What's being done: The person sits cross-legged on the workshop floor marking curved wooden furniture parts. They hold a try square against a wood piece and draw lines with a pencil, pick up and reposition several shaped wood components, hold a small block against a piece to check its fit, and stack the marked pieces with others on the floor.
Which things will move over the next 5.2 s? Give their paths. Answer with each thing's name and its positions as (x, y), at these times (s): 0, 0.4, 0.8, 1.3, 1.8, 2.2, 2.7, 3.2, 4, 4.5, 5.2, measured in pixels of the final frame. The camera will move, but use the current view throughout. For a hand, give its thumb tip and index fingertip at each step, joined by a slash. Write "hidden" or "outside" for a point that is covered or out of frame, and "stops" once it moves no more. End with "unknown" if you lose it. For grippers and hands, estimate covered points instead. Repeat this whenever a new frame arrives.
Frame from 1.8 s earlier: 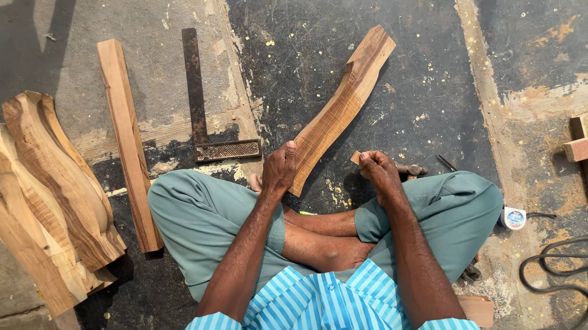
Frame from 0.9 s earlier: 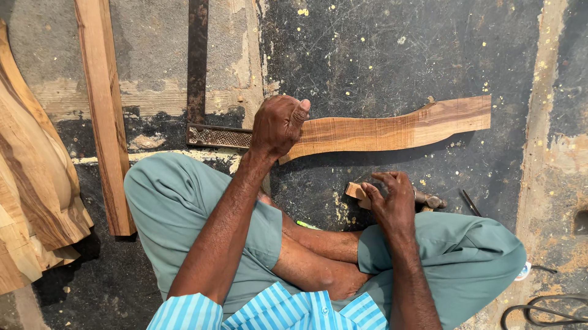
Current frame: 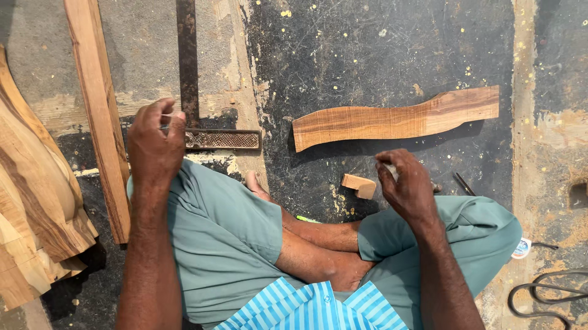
long straight wooden bar: (98, 110) (108, 99) (139, 72) (398, 52) (509, 116) (482, 114) (464, 107) (447, 110) (476, 105) (492, 92) (505, 88)
left hand: (180, 119)/(171, 108) (139, 158)/(99, 158) (113, 162)/(176, 151) (294, 54)/outside (539, 192)/(504, 141) (519, 186)/(479, 131) (509, 179)/(479, 117) (497, 168)/(470, 106) (533, 167)/(494, 106) (548, 163)/(518, 95) (552, 163)/(523, 92)
right hand: (379, 169)/(380, 156) (355, 174)/(356, 168) (307, 146)/(291, 118) (410, 138)/(357, 101) (366, 130)/(364, 112) (348, 124)/(346, 109) (347, 123)/(344, 112) (360, 121)/(355, 104) (349, 123)/(343, 114) (347, 125)/(345, 116) (350, 125)/(349, 112)

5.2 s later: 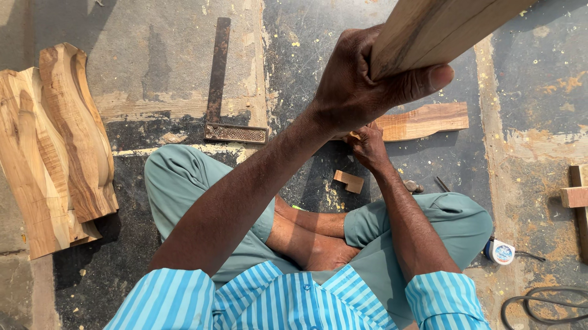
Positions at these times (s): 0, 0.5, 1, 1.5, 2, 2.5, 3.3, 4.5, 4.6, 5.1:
long straight wooden bar: (409, 50) (392, 62) (333, 74) (348, 99) (340, 90) (336, 95) (376, 92) (319, 141) (316, 145) (321, 140)
green pencil: (297, 207) (297, 207) (297, 207) (297, 207) (298, 206) (311, 182) (387, 178) (351, 161) stops
left hand: (438, 91)/(430, 61) (416, 98)/(401, 89) (364, 108)/(356, 86) (366, 114)/(348, 95) (364, 116)/(352, 92) (362, 116)/(346, 97) (391, 99)/(374, 87) (304, 143)/(287, 164) (299, 145)/(284, 165) (301, 138)/(289, 162)
right hand: (343, 137)/(342, 126) (385, 147)/(386, 138) (380, 166)/(380, 161) (338, 184)/(337, 185) (297, 206)/(298, 205) (309, 204)/(310, 202) (360, 180)/(357, 171) (331, 165)/(333, 159) stops

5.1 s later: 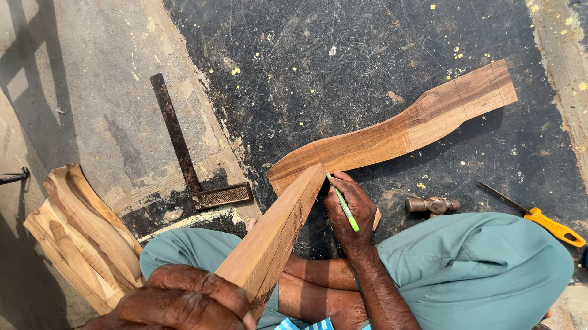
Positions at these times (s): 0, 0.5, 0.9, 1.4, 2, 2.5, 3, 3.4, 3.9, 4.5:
long straight wooden bar: (252, 265) (252, 265) (252, 265) (249, 267) (250, 267) (253, 263) outside (280, 266) (286, 207) (263, 221)
green pencil: (343, 202) (342, 202) (344, 198) (343, 194) (342, 196) (341, 202) outside outside (183, 278) (218, 250)
left hand: (193, 326)/(210, 325) (205, 323)/(218, 323) (201, 327)/(213, 326) (189, 329)/outside (188, 325)/(213, 328) (223, 284)/(234, 296) outside/(242, 293) outside/(332, 271) outside/(431, 233) outside/(377, 287)
right hand: (332, 190)/(334, 179) (333, 189)/(335, 178) (336, 188)/(338, 177) (333, 187)/(334, 175) (334, 187)/(335, 175) (333, 186)/(334, 175) (339, 193)/(339, 187) (334, 186)/(336, 178) (329, 187)/(329, 165) (339, 181)/(345, 162)

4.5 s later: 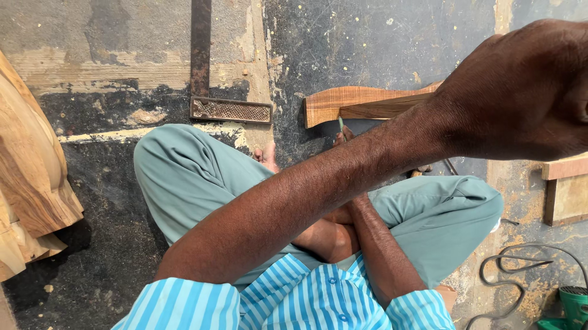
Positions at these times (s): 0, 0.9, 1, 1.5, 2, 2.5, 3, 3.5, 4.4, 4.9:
long straight wooden bar: (400, 107) (400, 107) (398, 106) (400, 105) (399, 105) (396, 106) (400, 106) (399, 106) (400, 106) (424, 106)
green pencil: (342, 126) (340, 126) (338, 126) (339, 125) (339, 126) (340, 124) (339, 123) (338, 123) (338, 123) (414, 201)
left hand: outside outside outside outside outside outside outside/(584, 88) outside outside outside
right hand: (338, 143)/(343, 130) (335, 142)/(340, 125) (341, 139)/(339, 123) (336, 142)/(338, 125) (340, 143)/(340, 127) (337, 139)/(341, 125) (335, 137)/(338, 124) (336, 139)/(336, 128) (337, 139)/(338, 125) (404, 182)/(400, 183)

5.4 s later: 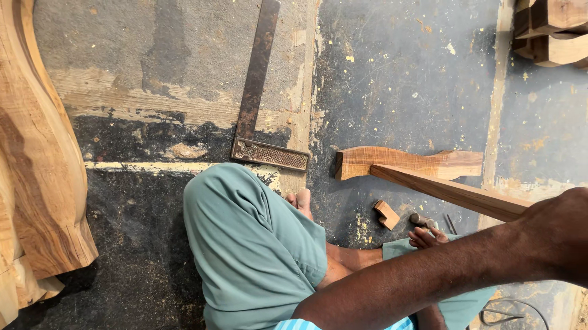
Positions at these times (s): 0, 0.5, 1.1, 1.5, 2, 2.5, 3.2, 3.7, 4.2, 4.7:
curved wooden furniture leg: (412, 163) (429, 176) (390, 102) (389, 122) (385, 120) (382, 109) (382, 110) (380, 114) stops
long straight wooden bar: (487, 204) outside (159, 132) (156, 154) stops
green pencil: (432, 230) (403, 182) (385, 130) (389, 171) (431, 199) (378, 192) (355, 198) stops
dark metal try square: (244, 134) (244, 134) (244, 134) (251, 119) (259, 125) (327, 180) (322, 181) (330, 182) (329, 184) (324, 183)
left hand: outside outside (178, 113)/(141, 124) (271, 153)/(264, 117) (275, 158)/(273, 131) (365, 138)/(348, 132) (350, 141)/(329, 142) (357, 141)/(359, 124) (354, 140)/(353, 122) (350, 141)/(352, 121)
right hand: (437, 240)/(432, 232) (371, 142)/(405, 173) (345, 156)/(381, 120) (347, 179)/(395, 143) (427, 190)/(419, 182) (359, 197)/(373, 181) (340, 202)/(350, 185) (341, 198)/(348, 186) stops

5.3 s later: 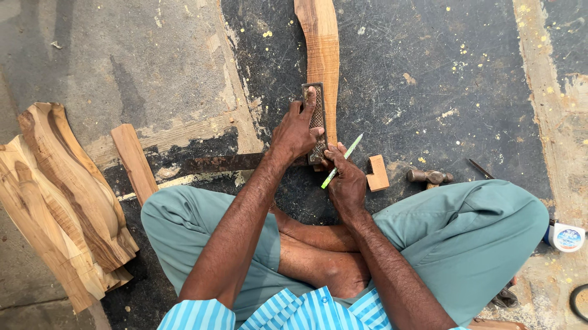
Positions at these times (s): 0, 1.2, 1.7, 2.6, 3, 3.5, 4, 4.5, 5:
green pencil: (342, 160) (349, 143) (348, 103) (323, 155) (322, 157) (321, 159) (321, 159) (320, 160) (367, 140)
right hand: (329, 167)/(327, 151) (342, 144)/(339, 132) (342, 112)/(340, 109) (310, 165)/(333, 150) (310, 164)/(332, 149) (311, 165)/(332, 150) (311, 165)/(332, 150) (311, 165)/(332, 150) (360, 134)/(356, 138)

